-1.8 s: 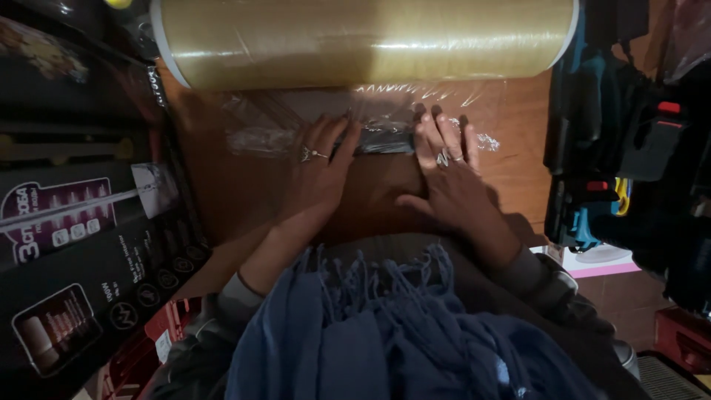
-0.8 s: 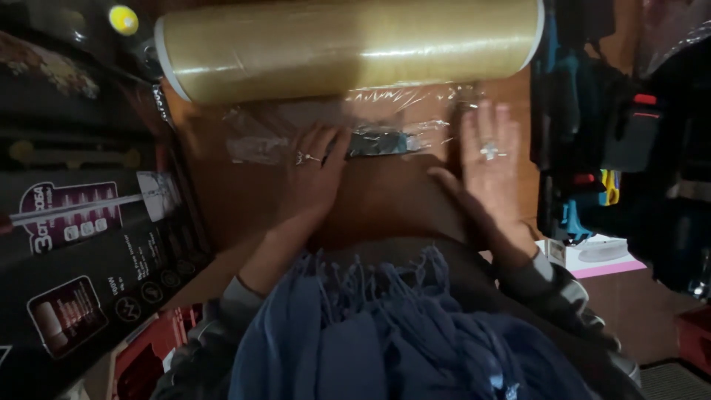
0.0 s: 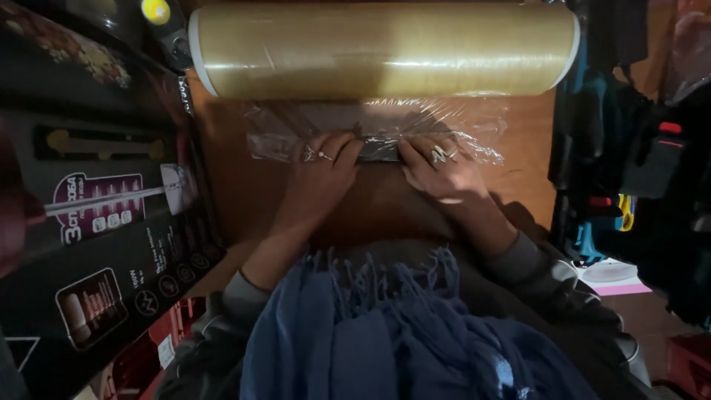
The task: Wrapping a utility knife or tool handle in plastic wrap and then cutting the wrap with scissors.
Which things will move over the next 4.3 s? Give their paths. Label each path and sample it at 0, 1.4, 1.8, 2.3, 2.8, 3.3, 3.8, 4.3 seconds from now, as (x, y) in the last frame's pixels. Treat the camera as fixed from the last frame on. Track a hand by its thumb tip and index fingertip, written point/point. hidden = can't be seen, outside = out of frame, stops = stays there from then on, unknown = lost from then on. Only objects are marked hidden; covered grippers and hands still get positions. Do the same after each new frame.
black and blue utility knife: (378, 149) (380, 131) (378, 125) (375, 122) (384, 120) stops
left hand: (354, 166)/(359, 141) (352, 135)/(347, 122) (352, 122)/(345, 109) (349, 118)/(333, 105) (368, 131)/(372, 110) stops
right hand: (407, 164)/(401, 141) (415, 137)/(409, 118) (407, 125)/(406, 110) (407, 117)/(403, 102) (417, 134)/(426, 111) (471, 120)/(486, 121) (482, 103)/(491, 105) (411, 172)/(425, 117)

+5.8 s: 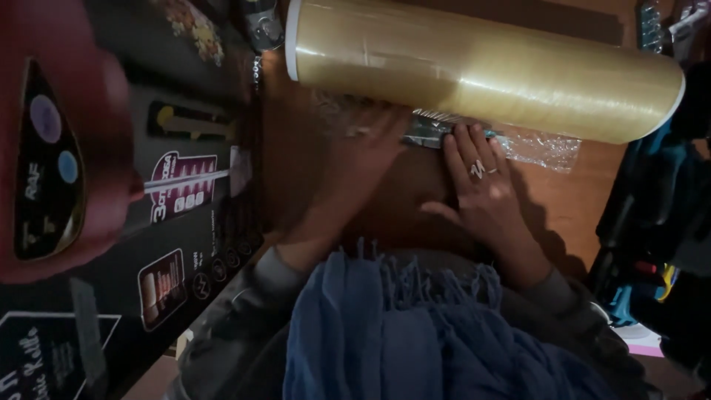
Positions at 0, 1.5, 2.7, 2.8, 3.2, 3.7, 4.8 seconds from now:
black and blue utility knife: (428, 131) (435, 128) (462, 130) (464, 128) (453, 128) (449, 104) (407, 132)
large roll of plastic wrap: (480, 73) (480, 73) (490, 34) (485, 29) (414, 49) stops
left hand: (401, 149)/(404, 116) (394, 173)/(339, 112) (436, 147)/(451, 120) (438, 146)/(455, 118) (440, 140)/(451, 114) (429, 145)/(431, 91) (405, 163)/(398, 113)
right hand: (422, 203)/(452, 136) (423, 200)/(451, 136) (527, 69)/(547, 7) (528, 63)/(549, 2) (519, 130)/(555, 68) (597, 368)/(591, 342) (609, 321)/(624, 316)

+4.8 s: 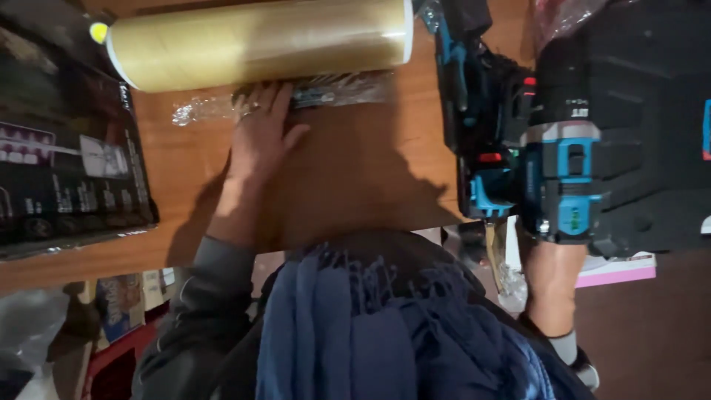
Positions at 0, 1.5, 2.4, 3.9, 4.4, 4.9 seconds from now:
black and blue utility knife: (298, 98) (314, 82) (315, 85) (324, 127) (322, 124) (297, 124)
large roll of plastic wrap: (262, 43) (262, 43) (262, 43) outside outside outside
yellow-handled scissors: hidden (392, 70) (429, 73) outside hidden hidden
left hand: (305, 125)/(284, 83) (299, 96)/(309, 56) (307, 102)/(316, 45) (310, 141)/(320, 118) (316, 136)/(319, 112) (327, 144)/(330, 111)
right hand: (530, 226)/(538, 215) (399, 86)/(389, 67) (446, 96)/(440, 61) outside unknown

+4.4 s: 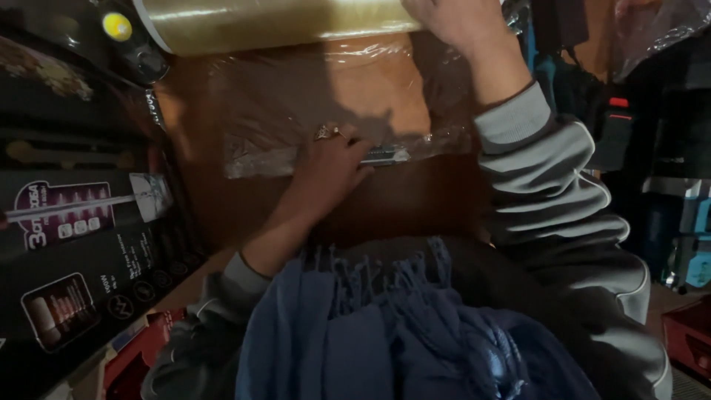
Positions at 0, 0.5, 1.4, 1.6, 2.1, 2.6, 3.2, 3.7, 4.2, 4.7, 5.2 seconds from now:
black and blue utility knife: (372, 157) (344, 157) stops
large roll of plastic wrap: (311, 19) (293, 39) stops
yellow-handled scissors: hidden hidden (499, 118) (495, 120) (500, 123) (492, 118) (486, 122) (478, 121) (466, 123) (451, 126) (428, 127)
left hand: (368, 171)/(370, 146) (380, 180)/(384, 145) (447, 148)/(447, 141) (445, 154)/(440, 152) (442, 168)/(454, 140) (446, 167)/(455, 141) (440, 165)/(442, 143) (451, 180)/(449, 142) (453, 189)/(453, 145) (459, 197)/(459, 153) (459, 204)/(460, 164)

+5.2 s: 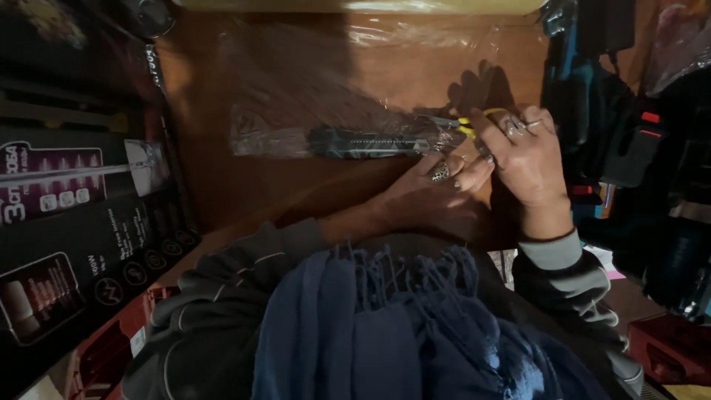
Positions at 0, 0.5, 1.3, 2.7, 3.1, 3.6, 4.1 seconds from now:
black and blue utility knife: (368, 142) (368, 142) (381, 144) (386, 146) (387, 145) (391, 150) (392, 151)
yellow-handled scissors: (460, 124) (450, 125) (448, 124) (428, 126) (416, 125) (409, 124) (397, 123)
left hand: (477, 208)/(486, 167) (457, 206)/(475, 186) (370, 170)/(380, 151) (372, 172)/(382, 154) (373, 170)/(382, 152) stops
right hand: (486, 144)/(473, 111) (476, 138)/(462, 108) (473, 137)/(459, 109) (449, 138)/(437, 109) (442, 137)/(423, 108) (441, 141)/(413, 107) (432, 128)/(400, 105)

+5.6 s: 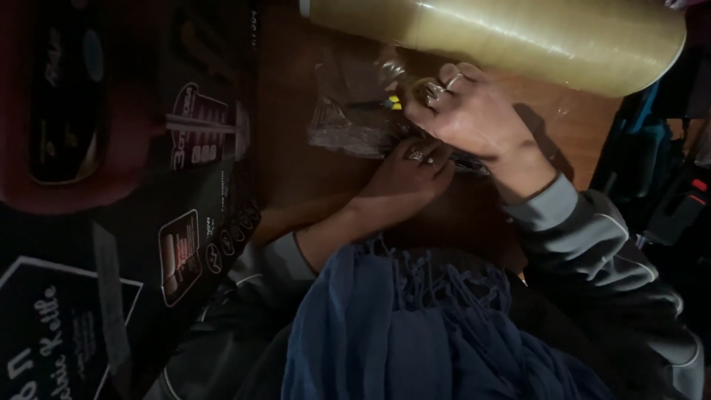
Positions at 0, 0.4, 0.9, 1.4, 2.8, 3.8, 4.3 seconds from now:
yellow-handled scissors: (393, 102) (380, 98) (361, 91) (343, 87) (582, 214) (589, 208) (589, 208)
left hand: (434, 182)/(445, 163) (437, 183)/(448, 164) (438, 184)/(448, 167) (437, 188)/(448, 174) (441, 189)/(455, 139) (448, 181)/(469, 132) (445, 179)/(464, 122)
right hand: (434, 108)/(414, 95) (421, 114)/(419, 99) (385, 97)/(367, 74) (376, 91)/(366, 58) (534, 220)/(564, 184) (492, 185)/(520, 141) (466, 175)/(464, 163)

